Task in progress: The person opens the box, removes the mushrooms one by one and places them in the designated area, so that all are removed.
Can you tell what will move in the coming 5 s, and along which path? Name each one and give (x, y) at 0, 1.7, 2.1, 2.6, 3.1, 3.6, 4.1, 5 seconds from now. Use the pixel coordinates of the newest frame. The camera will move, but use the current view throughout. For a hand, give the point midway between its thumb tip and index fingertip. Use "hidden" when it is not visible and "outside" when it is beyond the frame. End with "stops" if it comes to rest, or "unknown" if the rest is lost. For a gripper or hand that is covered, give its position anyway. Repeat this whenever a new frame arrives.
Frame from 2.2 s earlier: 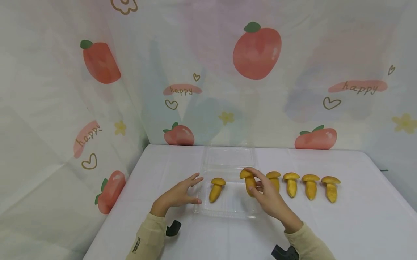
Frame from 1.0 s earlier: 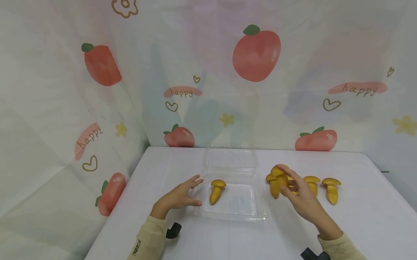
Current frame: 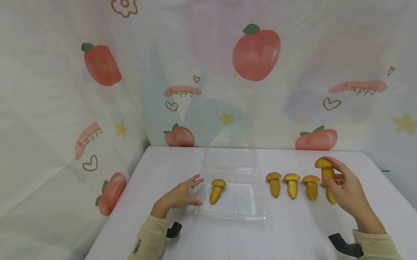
yellow mushroom: (326, 170) (358, 187) (357, 191) (354, 192) (353, 192) (356, 193) stops
right hand: (332, 166) (365, 181) (365, 185) (362, 186) (363, 186) (365, 185) (366, 181) (346, 169)

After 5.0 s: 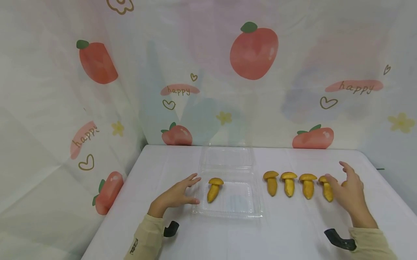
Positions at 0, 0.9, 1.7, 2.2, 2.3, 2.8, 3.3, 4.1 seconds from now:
right hand: (342, 168) (313, 169) (284, 172) (265, 171) (261, 173) (239, 181) (228, 187) (219, 190)

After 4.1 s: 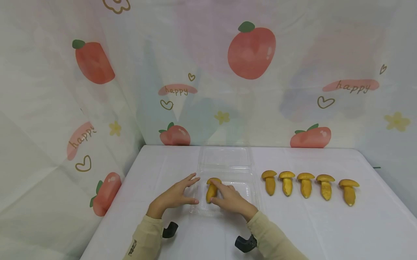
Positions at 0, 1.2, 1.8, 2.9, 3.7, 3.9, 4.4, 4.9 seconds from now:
yellow mushroom: (212, 188) (223, 185) (229, 183) (258, 178) (287, 169) (294, 168) (313, 166) (332, 168)
right hand: (217, 190) (227, 185) (235, 185) (264, 179) (293, 169) (299, 168) (319, 166) (336, 166)

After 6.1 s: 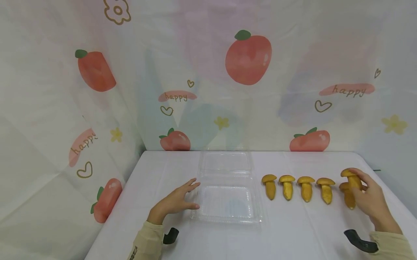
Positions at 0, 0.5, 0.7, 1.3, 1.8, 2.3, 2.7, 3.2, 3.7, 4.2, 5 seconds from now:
yellow mushroom: (353, 180) (364, 184) (368, 185) (371, 188) stops
right hand: (357, 177) (368, 179) (372, 180) (376, 184) (375, 186) (375, 187) (376, 186) (373, 183) (378, 184) (381, 179) (359, 168)

